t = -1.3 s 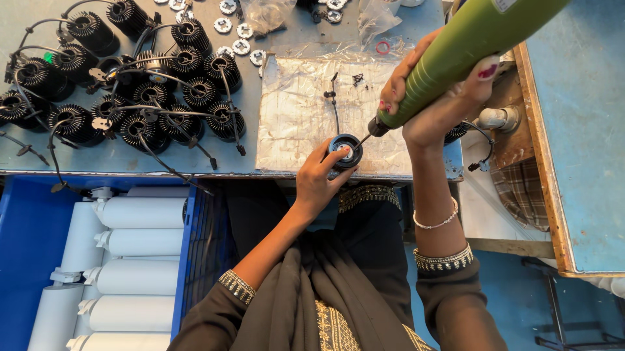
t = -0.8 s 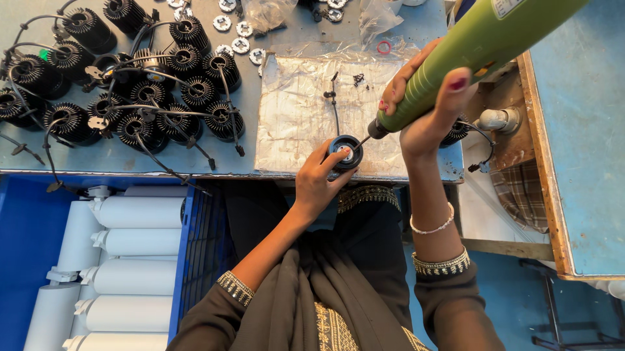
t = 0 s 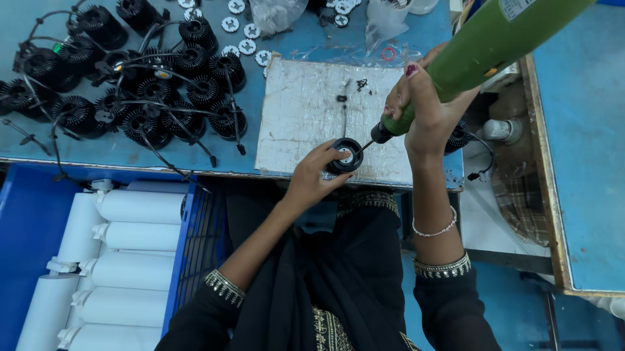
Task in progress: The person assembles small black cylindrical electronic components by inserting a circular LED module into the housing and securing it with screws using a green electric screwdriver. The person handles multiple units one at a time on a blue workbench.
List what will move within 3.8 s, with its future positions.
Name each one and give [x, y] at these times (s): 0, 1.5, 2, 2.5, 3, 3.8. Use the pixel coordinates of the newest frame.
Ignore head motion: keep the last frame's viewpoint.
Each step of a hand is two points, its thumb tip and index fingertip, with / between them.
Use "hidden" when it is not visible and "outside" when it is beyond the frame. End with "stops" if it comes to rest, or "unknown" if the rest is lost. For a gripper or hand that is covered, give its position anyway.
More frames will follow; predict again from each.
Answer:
green electric screwdriver: [469, 57] [466, 59] [469, 55] [466, 56] [453, 66] [470, 30]
right hand: [414, 67]/[425, 69] [411, 64]/[421, 64] [414, 62]/[422, 62] [404, 57]/[417, 60] [378, 63]/[396, 60] [444, 21]/[448, 23]

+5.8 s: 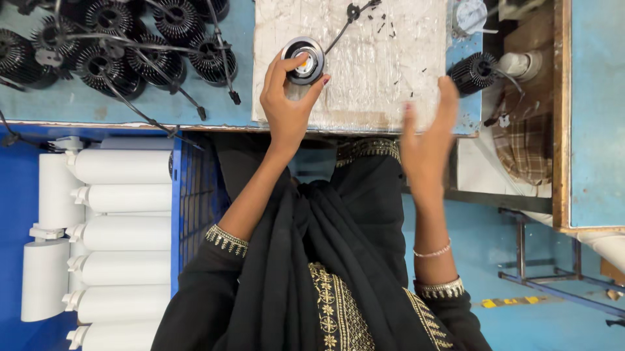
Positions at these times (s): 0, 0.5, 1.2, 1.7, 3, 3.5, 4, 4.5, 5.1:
green electric screwdriver: hidden hidden outside outside outside outside outside outside [548, 53]
black cylindrical LED housing with cable: [303, 61] [282, 55] [292, 57] [280, 60] [352, 114] [359, 115] [359, 113] [364, 115] [365, 114]
small black screws: [384, 23] [384, 23] [381, 4] [380, 6] [369, 20] [370, 10] stops
left hand: [325, 78]/[304, 58] [305, 73]/[279, 52] [305, 78]/[285, 53] [283, 84]/[263, 58] [356, 141]/[355, 112] [362, 142]/[360, 113] [364, 143]/[359, 111] [368, 145]/[362, 114] [367, 143]/[364, 115]
right hand: [413, 106]/[446, 81] [353, 29]/outside [371, 10]/[377, 5] [362, 18]/outside [374, 39]/[395, 10] [360, 9]/outside outside outside outside/[530, 19]

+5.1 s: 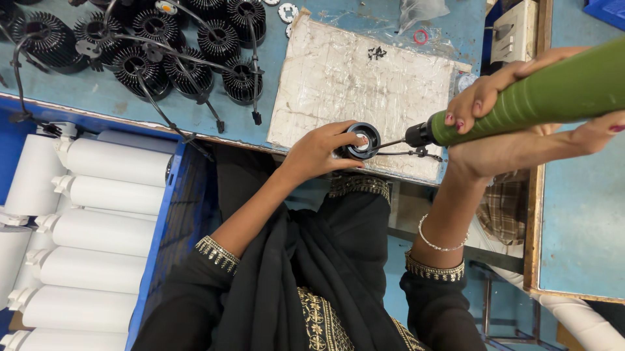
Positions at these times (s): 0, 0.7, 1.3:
green electric screwdriver: [532, 99] [498, 81] [469, 62]
right hand: [618, 152]/[509, 83] [605, 127]/[482, 79] [602, 108]/[477, 74]

